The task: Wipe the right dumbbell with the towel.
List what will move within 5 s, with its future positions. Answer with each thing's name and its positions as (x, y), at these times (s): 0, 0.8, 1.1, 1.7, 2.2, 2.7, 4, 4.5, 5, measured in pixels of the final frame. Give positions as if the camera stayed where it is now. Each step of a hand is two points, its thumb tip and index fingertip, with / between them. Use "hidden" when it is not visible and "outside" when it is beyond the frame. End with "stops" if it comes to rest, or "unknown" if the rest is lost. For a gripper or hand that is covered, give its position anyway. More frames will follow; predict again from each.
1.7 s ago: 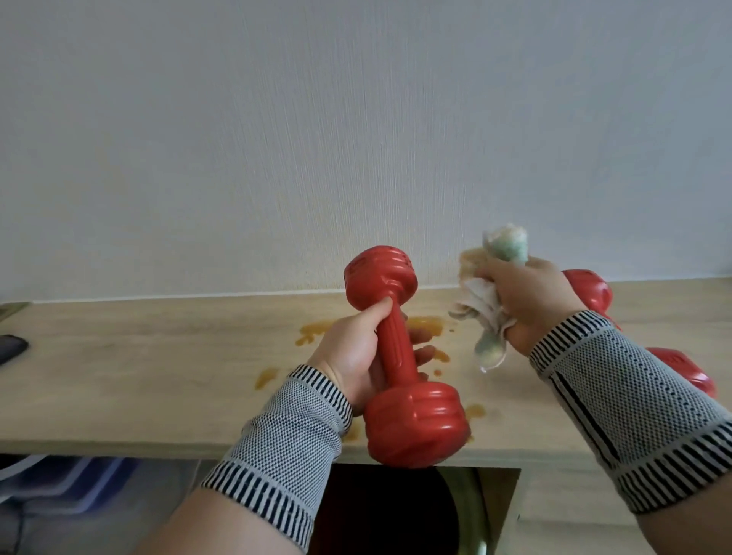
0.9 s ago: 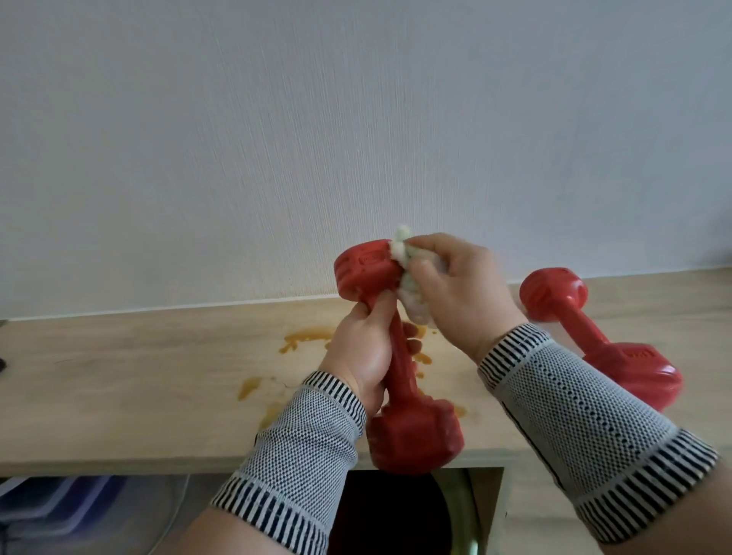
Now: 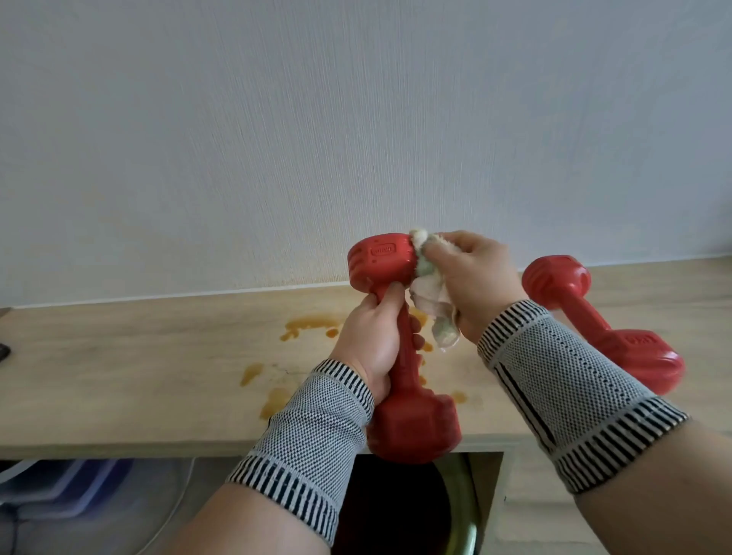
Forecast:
pale green and white towel: (430, 284) (415, 267) (383, 248) (416, 267) (414, 259) (406, 261) (404, 255) (407, 264) (415, 277)
left hand: (403, 282)/(414, 304) (398, 278)/(414, 305) (394, 285)/(403, 302) (392, 272)/(408, 294) (391, 272)/(417, 287) (393, 276)/(415, 302) (391, 275)/(412, 295) (389, 277)/(409, 286) (385, 279)/(410, 296)
right hand: (420, 238)/(419, 246) (403, 243)/(400, 245) (382, 250)/(374, 243) (403, 234)/(400, 237) (403, 234)/(403, 238) (397, 237)/(399, 240) (401, 239)/(393, 239) (404, 244)/(398, 241) (413, 240)/(406, 241)

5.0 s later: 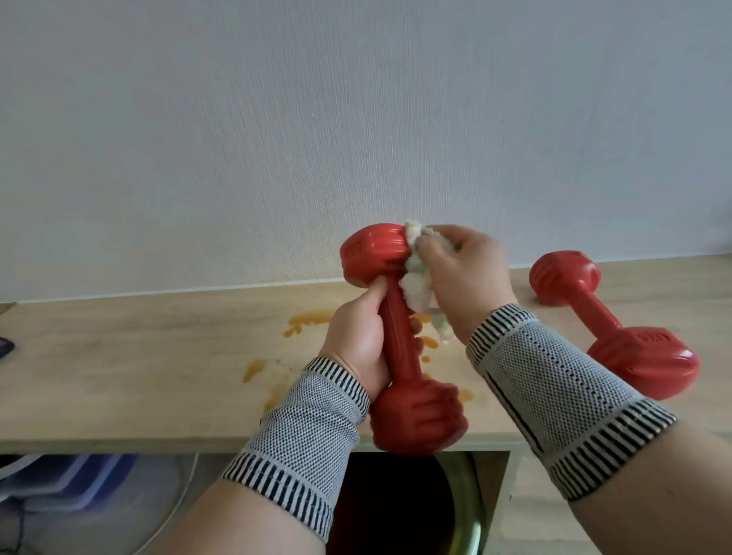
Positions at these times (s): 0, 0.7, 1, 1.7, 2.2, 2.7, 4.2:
red dumbbell: (398, 334) (397, 331) (393, 321) (400, 331) (392, 330) (397, 332) (381, 318)
pale green and white towel: (421, 272) (388, 249) (420, 258) (408, 248) (402, 249) (398, 251) (390, 224)
left hand: (390, 274)/(415, 292) (387, 269)/(414, 280) (383, 265)/(406, 285) (402, 274)/(413, 282) (387, 273)/(410, 287) (390, 270)/(412, 289) (381, 258)/(399, 274)
right hand: (419, 235)/(412, 235) (393, 268)/(385, 258) (418, 266)/(414, 256) (401, 256)/(402, 231) (397, 253)/(397, 234) (396, 251)/(394, 237) (403, 232)/(387, 212)

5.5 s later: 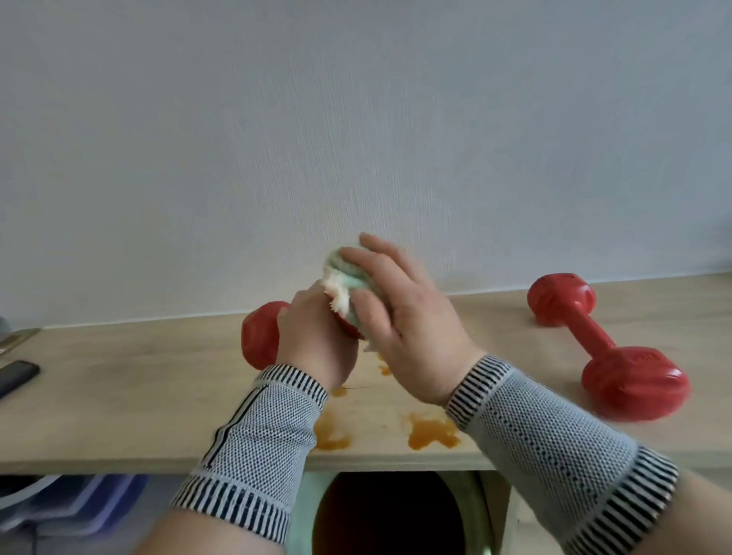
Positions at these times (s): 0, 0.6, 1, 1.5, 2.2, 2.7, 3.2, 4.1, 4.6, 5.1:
red dumbbell: (309, 320) (334, 315) (330, 318) (369, 355) (371, 374) (364, 349) (334, 361) (339, 307) (327, 286) (341, 287)
pale green and white towel: (348, 286) (419, 267) (372, 271) (374, 266) (382, 277) (449, 281) (408, 321) (403, 319) (397, 316) (402, 331)
left hand: (342, 314)/(342, 293) (381, 312)/(382, 301) (364, 291)/(375, 279) (387, 311)/(398, 319) (401, 327)/(416, 338) (417, 321)/(395, 295) (391, 338)/(390, 330) (324, 271)/(331, 284) (322, 227)/(318, 257) (332, 232)/(336, 250)
right hand: (353, 291)/(338, 254) (414, 243)/(394, 269) (371, 260)/(364, 233) (375, 260)/(382, 228) (377, 259)/(382, 240) (414, 267)/(395, 272) (367, 293)/(379, 298) (377, 323)/(394, 274) (390, 292)/(390, 292) (389, 309)/(389, 303)

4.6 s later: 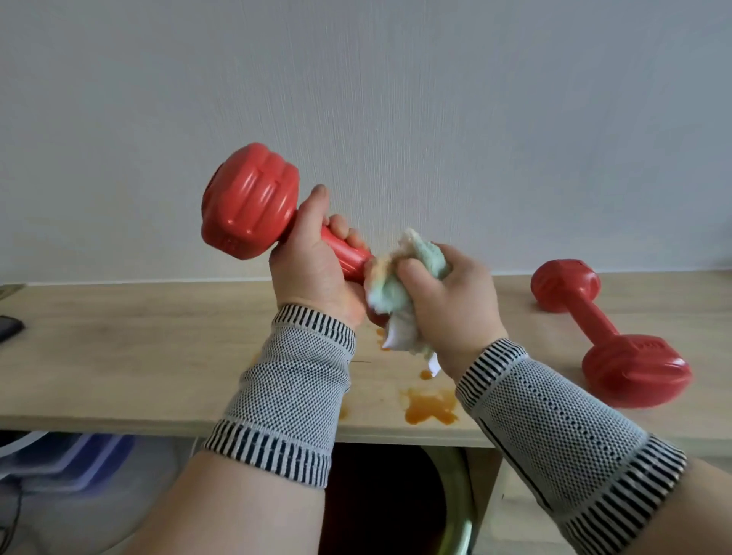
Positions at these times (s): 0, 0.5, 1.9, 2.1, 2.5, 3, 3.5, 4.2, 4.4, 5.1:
red dumbbell: (335, 252) (349, 255) (341, 269) (344, 262) (348, 261) (337, 283) (326, 271) (347, 263) (343, 262) (315, 273)
pale green and white towel: (406, 288) (409, 304) (407, 300) (413, 293) (452, 264) (502, 227) (387, 279) (406, 283) (440, 283) (397, 240)
left hand: (333, 188)/(329, 220) (343, 195)/(346, 215) (334, 212)/(335, 233) (354, 214)/(341, 236) (342, 214)/(342, 228) (326, 238)/(324, 254) (316, 217)/(310, 241) (348, 205)/(342, 236) (341, 213)/(334, 238) (319, 230)/(315, 242)
right hand: (401, 263)/(400, 264) (397, 281)/(397, 275) (390, 280)/(397, 272) (390, 268)/(395, 276) unknown

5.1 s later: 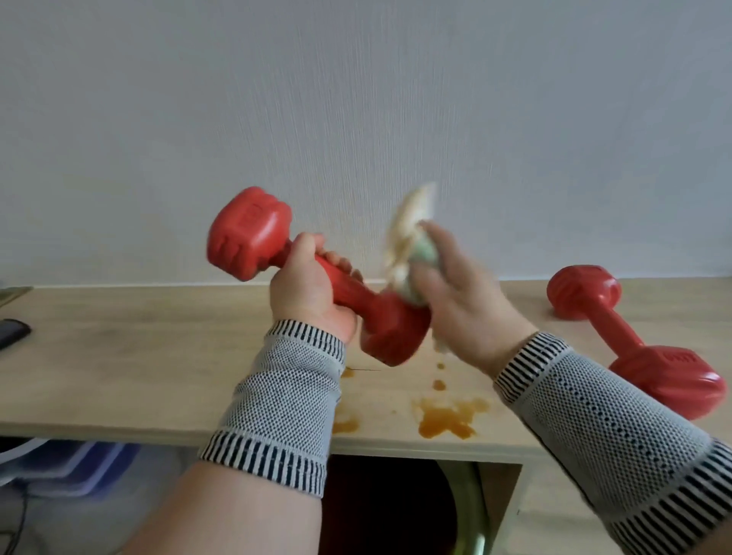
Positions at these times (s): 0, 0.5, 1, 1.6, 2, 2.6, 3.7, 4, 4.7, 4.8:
red dumbbell: (326, 279) (399, 255) (477, 229) (446, 309) (411, 316) (429, 330) (450, 333) (506, 322) (562, 328) (570, 329)
red dumbbell: (618, 333) (618, 333) (618, 333) (618, 333) (618, 333) (618, 333) (618, 333) (618, 333) (654, 323) (666, 321)
pale green and white towel: (412, 246) (415, 294) (467, 267) (461, 283) (461, 213) (509, 252) (532, 266) (672, 264) (662, 319) (673, 318)
left hand: (330, 234)/(326, 248) (430, 231)/(426, 229) (477, 309)/(448, 278) (457, 301)/(467, 313) (435, 308)/(431, 300) (452, 348)/(456, 317) (477, 341)/(468, 319) (512, 302)/(517, 298) (615, 312)/(559, 324) (626, 317)/(563, 327)
right hand: (411, 259)/(406, 228) (390, 311)/(409, 288) (453, 242)/(447, 252) (451, 243)/(457, 291) (448, 208)/(448, 197) (478, 225)/(462, 262) (503, 246)/(496, 251) (639, 228)/(639, 234) (620, 323)/(643, 329) (631, 320)/(656, 329)

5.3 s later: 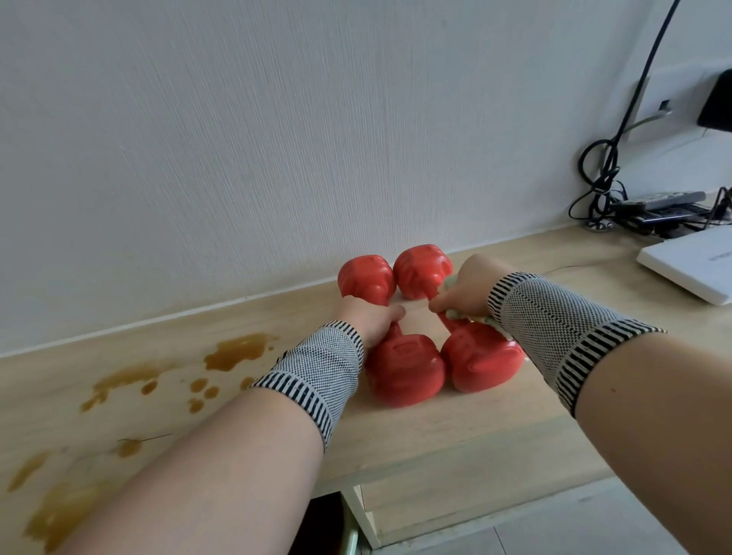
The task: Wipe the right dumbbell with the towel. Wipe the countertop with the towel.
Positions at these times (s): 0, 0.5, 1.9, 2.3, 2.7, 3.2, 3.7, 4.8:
red dumbbell: (448, 311) (447, 313) (422, 294) stops
pale green and white towel: (460, 300) (459, 302) (164, 473) (22, 507) (63, 454) (141, 430) (211, 345) (220, 336)
left hand: (415, 310)/(388, 316) (418, 311)/(389, 316) outside outside outside (41, 477)/(64, 443) (99, 435)/(93, 407) (17, 461)/(17, 426)
right hand: (429, 306)/(450, 316) (429, 305)/(445, 316) (150, 525)/(120, 490) outside (28, 505)/(23, 486) (137, 443)/(120, 433) (202, 373)/(212, 346) (197, 364)/(228, 342)

